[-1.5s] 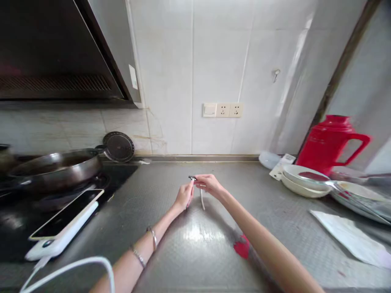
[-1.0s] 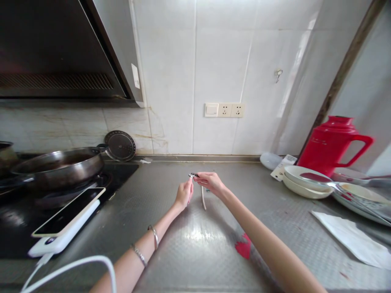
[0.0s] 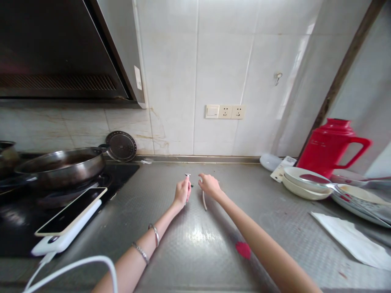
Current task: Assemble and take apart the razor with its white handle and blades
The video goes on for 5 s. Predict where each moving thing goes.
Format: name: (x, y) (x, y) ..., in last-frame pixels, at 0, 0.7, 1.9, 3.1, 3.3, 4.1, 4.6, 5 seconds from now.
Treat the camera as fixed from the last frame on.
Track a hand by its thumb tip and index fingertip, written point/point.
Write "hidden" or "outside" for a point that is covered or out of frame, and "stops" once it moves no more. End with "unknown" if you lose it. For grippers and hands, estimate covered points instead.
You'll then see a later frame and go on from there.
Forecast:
black and silver razor handle: (188, 184) (190, 184) (197, 187) stops
white toothbrush: (203, 199) (206, 180) (215, 179) (216, 180) (215, 181) (214, 183) (218, 179) (220, 178)
left hand: (188, 177)/(190, 189) (190, 179)/(194, 186) (204, 189)/(201, 190) stops
right hand: (201, 181)/(199, 176) (209, 185)/(205, 181) (221, 182)/(217, 181) (222, 182)/(218, 180) (221, 183)/(218, 180) (221, 185)/(217, 183) (223, 183)/(220, 180) (224, 182)/(221, 179)

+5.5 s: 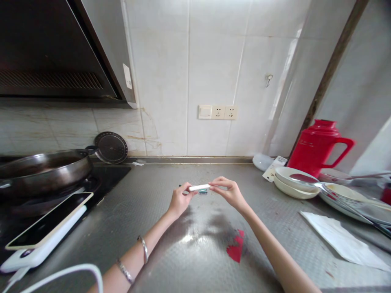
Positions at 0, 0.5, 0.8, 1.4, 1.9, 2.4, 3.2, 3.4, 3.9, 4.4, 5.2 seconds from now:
white toothbrush: (203, 186) (208, 182) (209, 183) (208, 183) (208, 184) (211, 182) (210, 184) (210, 184) (208, 183) (207, 184) (211, 182)

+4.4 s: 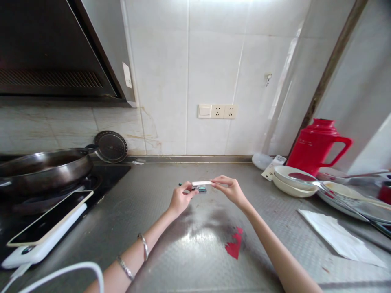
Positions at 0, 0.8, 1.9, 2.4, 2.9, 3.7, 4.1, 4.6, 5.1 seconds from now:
black and silver razor handle: (190, 190) (191, 187) (189, 184) (187, 180) (191, 183) stops
white toothbrush: (206, 182) (210, 181) (212, 173) (206, 180) (204, 188) (203, 194) (200, 198) (201, 198) (203, 197)
left hand: (198, 191)/(194, 193) (197, 190)/(193, 191) (193, 187)/(190, 190) (185, 184)/(190, 186) (190, 188)/(193, 188) (191, 189)/(195, 188) stops
right hand: (213, 185)/(210, 182) (216, 184)/(213, 181) (214, 180)/(211, 176) (207, 187)/(205, 177) (204, 199)/(204, 187) (202, 202)/(205, 189) (198, 205)/(202, 192) stops

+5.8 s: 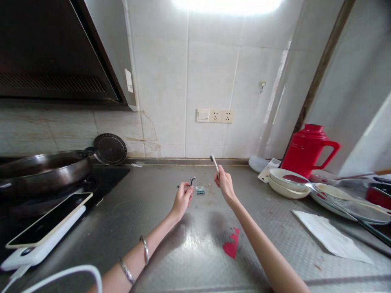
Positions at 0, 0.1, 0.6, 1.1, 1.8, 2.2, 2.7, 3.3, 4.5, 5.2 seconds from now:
white toothbrush: (217, 168) (210, 174) (206, 185) (208, 184) (205, 186) (210, 180) (205, 184) (210, 183) (201, 182) (203, 183)
left hand: (194, 187)/(191, 187) (193, 186)/(192, 189) (193, 187)/(194, 190) (193, 187)/(196, 192) (194, 186)/(198, 192) (193, 186)/(196, 190) (197, 191)/(198, 193) (195, 188)/(194, 193) stops
right hand: (219, 167)/(216, 181) (213, 172)/(213, 187) (209, 180)/(210, 195) (211, 180)/(211, 194) (210, 182)/(209, 196) (214, 177)/(213, 190) (211, 178)/(217, 192) (213, 177)/(221, 190) (207, 181)/(215, 190) (206, 183)/(213, 190)

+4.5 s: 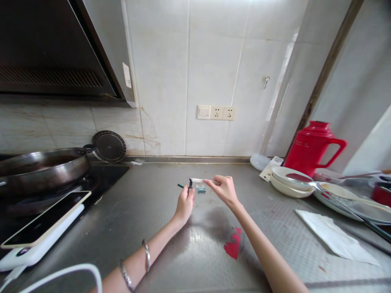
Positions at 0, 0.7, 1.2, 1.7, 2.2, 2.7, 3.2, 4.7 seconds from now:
black and silver razor handle: (190, 186) (190, 186) (188, 184) (191, 186) (190, 184) (189, 184) (191, 184) (176, 176)
white toothbrush: (202, 181) (203, 182) (203, 180) (197, 195) (194, 201) (195, 200) (200, 195) (202, 185)
left hand: (195, 187)/(193, 193) (196, 187)/(193, 195) (193, 187)/(191, 193) (196, 188)/(194, 194) (194, 188)/(193, 193) (193, 187)/(192, 193) (195, 188)/(193, 193) (181, 178)/(180, 183)
right hand: (208, 180)/(216, 189) (207, 181)/(214, 188) (204, 184)/(199, 184) (198, 201)/(196, 206) (194, 202)/(191, 209) (194, 204)/(191, 211) (198, 202)/(196, 208) (202, 187)/(201, 198)

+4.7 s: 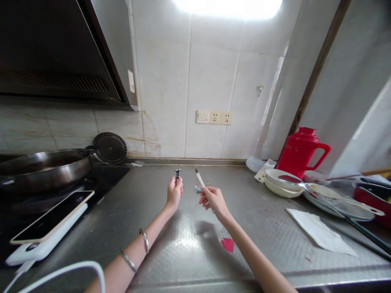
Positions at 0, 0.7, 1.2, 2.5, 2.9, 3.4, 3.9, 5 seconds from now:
black and silver razor handle: (177, 177) (180, 179) (181, 180) (183, 182) (183, 182) (184, 182) (184, 182) (192, 186)
white toothbrush: (202, 183) (195, 200) stops
dark razor blade cartridge: (199, 191) (199, 191) (199, 191) (200, 189) (200, 189) (200, 184) (197, 177) (192, 176)
left hand: (182, 178)/(181, 183) (186, 180)/(184, 185) (186, 181)/(185, 186) (189, 182)/(186, 187) (188, 182)/(187, 187) (189, 182)/(187, 188) (189, 184)/(188, 188) (196, 190)/(192, 191)
right hand: (201, 187)/(201, 197) (194, 198)/(197, 200) (195, 197)/(197, 199) (202, 189)/(200, 190) (203, 189)/(201, 190) (203, 185)/(201, 186) (199, 181)/(199, 179) (196, 179)/(195, 177)

